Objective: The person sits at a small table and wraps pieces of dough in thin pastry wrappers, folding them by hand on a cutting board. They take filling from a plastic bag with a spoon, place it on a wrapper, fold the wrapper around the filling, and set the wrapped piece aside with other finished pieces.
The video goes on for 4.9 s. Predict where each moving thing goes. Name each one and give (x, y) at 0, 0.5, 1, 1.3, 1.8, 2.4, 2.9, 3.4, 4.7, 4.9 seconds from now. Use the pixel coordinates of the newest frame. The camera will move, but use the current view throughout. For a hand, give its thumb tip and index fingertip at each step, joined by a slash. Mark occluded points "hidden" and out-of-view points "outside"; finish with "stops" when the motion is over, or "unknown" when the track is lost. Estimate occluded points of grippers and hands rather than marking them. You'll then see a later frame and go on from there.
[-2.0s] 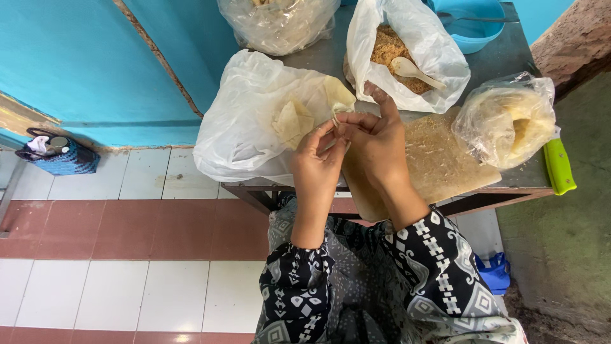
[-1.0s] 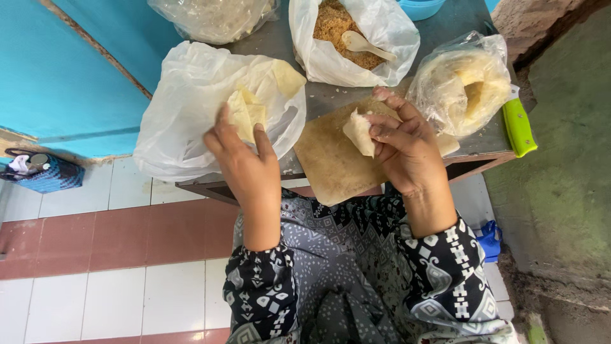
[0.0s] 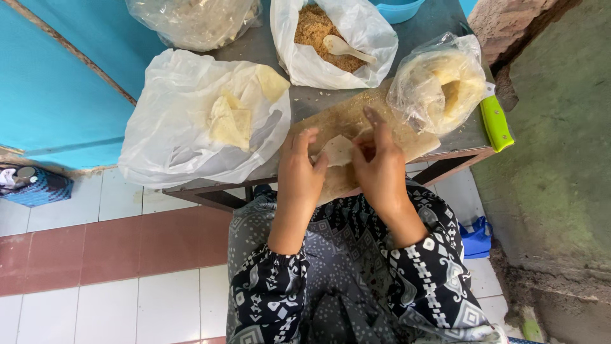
white plastic spoon: (344, 48) (344, 48) (344, 48) (344, 48) (344, 48) (340, 54) (342, 58) (360, 65) (345, 164) (347, 158)
thin pastry wrapper: (338, 151) (343, 157) (343, 157) (334, 165) (340, 163) (338, 169) stops
left hand: (326, 154)/(316, 131) (321, 160)/(310, 147) (332, 158)/(324, 156) (330, 161)/(317, 150) (331, 163)/(316, 158) (328, 181)/(322, 172) (321, 186)/(315, 170) (320, 181)/(314, 165) (329, 180)/(322, 160) (330, 178)/(323, 160)
right hand: (357, 147)/(369, 109) (458, 112)/(450, 91) (451, 122)/(429, 102) (356, 164)/(334, 143) (381, 139)/(361, 110) (367, 62)/(355, 21) (367, 48)/(375, 6) (395, 63)/(411, 27) (385, 215)/(360, 191) (387, 182)/(378, 165)

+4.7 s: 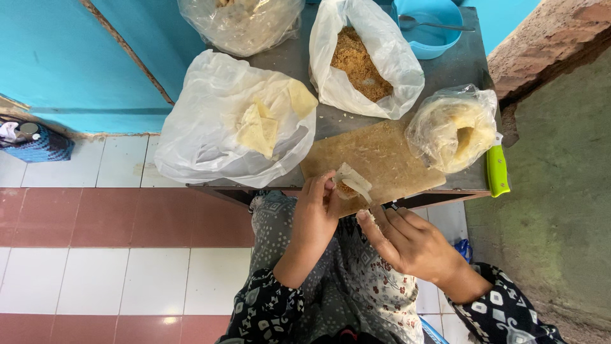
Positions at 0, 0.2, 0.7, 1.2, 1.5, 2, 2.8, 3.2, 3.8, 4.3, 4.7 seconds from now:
white plastic spoon: (355, 183) (358, 178) (364, 71) stops
left hand: (336, 192)/(333, 174) (337, 191)/(334, 173) (341, 193)/(335, 171) (344, 195)/(337, 173) (345, 195)/(344, 181) (344, 202)/(342, 191) (343, 191)/(339, 187) (345, 186)/(335, 180) (338, 194)/(335, 186) (339, 181)/(336, 178) (338, 185)/(335, 179)
right hand: (384, 235)/(366, 213) (391, 206)/(387, 193) (367, 172)/(379, 131) (356, 183)/(362, 141) (351, 191)/(351, 147) (357, 207)/(348, 184) (353, 192)/(367, 158) (353, 187)/(362, 161) (348, 193)/(353, 169) (348, 181)/(348, 157) (350, 187)/(352, 161)

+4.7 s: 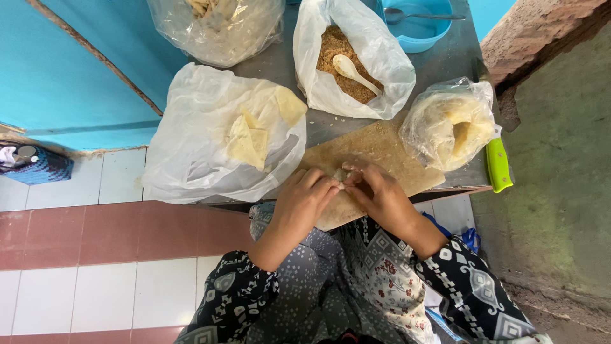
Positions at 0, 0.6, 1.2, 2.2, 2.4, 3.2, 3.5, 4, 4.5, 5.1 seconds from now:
thin pastry wrapper: hidden hidden hidden hidden hidden (271, 129) (288, 120) (348, 177) (355, 187) (355, 187)
small stack of pastry wrappers: (246, 141) (246, 141) (246, 141) (267, 144) (265, 144) (273, 160) (270, 162) (262, 159) stops
left hand: (336, 190)/(333, 184) (328, 198)/(332, 171) (331, 179)/(334, 148) (262, 158)/(254, 152) (258, 156)/(252, 149) (263, 138)/(261, 133) (261, 132)/(266, 133) (342, 181)/(353, 174) (334, 186)/(326, 175) (335, 189)/(327, 185)
right hand: (348, 190)/(348, 164) (347, 188)/(350, 155) (348, 182)/(347, 150) outside outside (276, 128)/(280, 85) (299, 116)/(311, 74) (369, 172)/(375, 138) (445, 161)/(444, 133) (456, 160)/(454, 145)

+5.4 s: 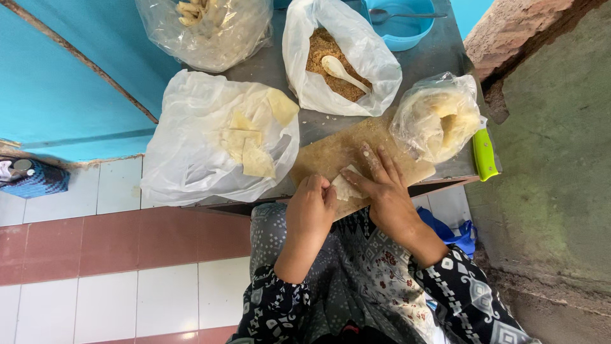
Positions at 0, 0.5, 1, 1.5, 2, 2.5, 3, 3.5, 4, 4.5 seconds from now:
white plastic spoon: (341, 72) (341, 72) (339, 72) (356, 77) (355, 75) (362, 84) (362, 170) (356, 181) (368, 134) (335, 70)
left hand: (334, 188)/(325, 189) (334, 189)/(326, 190) (336, 193)/(328, 195) (345, 200)/(338, 199) (331, 180)/(326, 177) (330, 176)/(324, 169) (328, 179)/(323, 167) (331, 181)/(327, 165) (335, 177)/(333, 164) (339, 184)/(336, 179)
right hand: (377, 195)/(346, 171) (382, 179)/(363, 151) (361, 82)/(355, 63) (378, 73)/(370, 70) (379, 73)/(369, 69) (392, 80)/(384, 76) (397, 175)/(388, 167) (384, 219)/(371, 192) (399, 155)/(393, 142) (367, 189)/(376, 185)

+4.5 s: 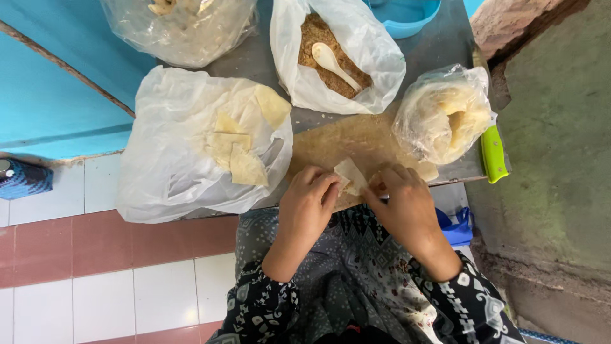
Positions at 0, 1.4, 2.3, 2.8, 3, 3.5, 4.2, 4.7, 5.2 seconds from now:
thin pastry wrapper: (349, 178) (348, 174) (349, 172) (348, 172) (349, 171) (349, 177) (346, 166) (349, 158) outside
small stack of pastry wrappers: (247, 167) (247, 167) (247, 167) (247, 167) (247, 167) (247, 167) (247, 167) (258, 166) (262, 165)
left hand: (337, 186)/(334, 181) (333, 197)/(338, 186) (343, 182)/(338, 174) (341, 187)/(338, 177) (344, 178)/(336, 175) (336, 186)/(338, 176) (316, 163)/(315, 137) (245, 156)/(229, 152) (245, 159)/(239, 151)
right hand: (367, 191)/(376, 186) (355, 187)/(367, 168) (348, 180)/(355, 163) (348, 192)/(351, 178) (353, 181)/(364, 167) (350, 189)/(358, 164) (354, 175)/(357, 144) (346, 163)/(347, 124) (226, 21)/outside

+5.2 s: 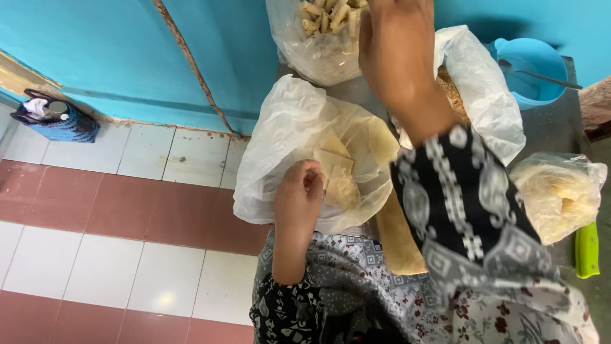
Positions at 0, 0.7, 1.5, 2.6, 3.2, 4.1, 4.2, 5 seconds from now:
thin pastry wrapper: hidden (357, 174) (366, 174) (440, 212) (441, 214) (426, 201) (424, 202) (403, 235)
small stack of pastry wrappers: (339, 188) (359, 187) (361, 181) (393, 205) (393, 213) (326, 168) stops
left hand: (320, 176)/(316, 167) (350, 180)/(347, 164) (357, 183)/(353, 169) (363, 193)/(366, 189) (381, 194)/(376, 188) (413, 230)/(408, 202) (409, 227)/(410, 206) (404, 240)/(405, 206)
right hand: (375, 54)/(376, 16) (360, 181)/(384, 125) (378, 190)/(404, 154) (475, 223)/(487, 196) (442, 218)/(450, 205) (452, 209)/(446, 208) (452, 210)/(443, 208) (425, 220)/(443, 183)

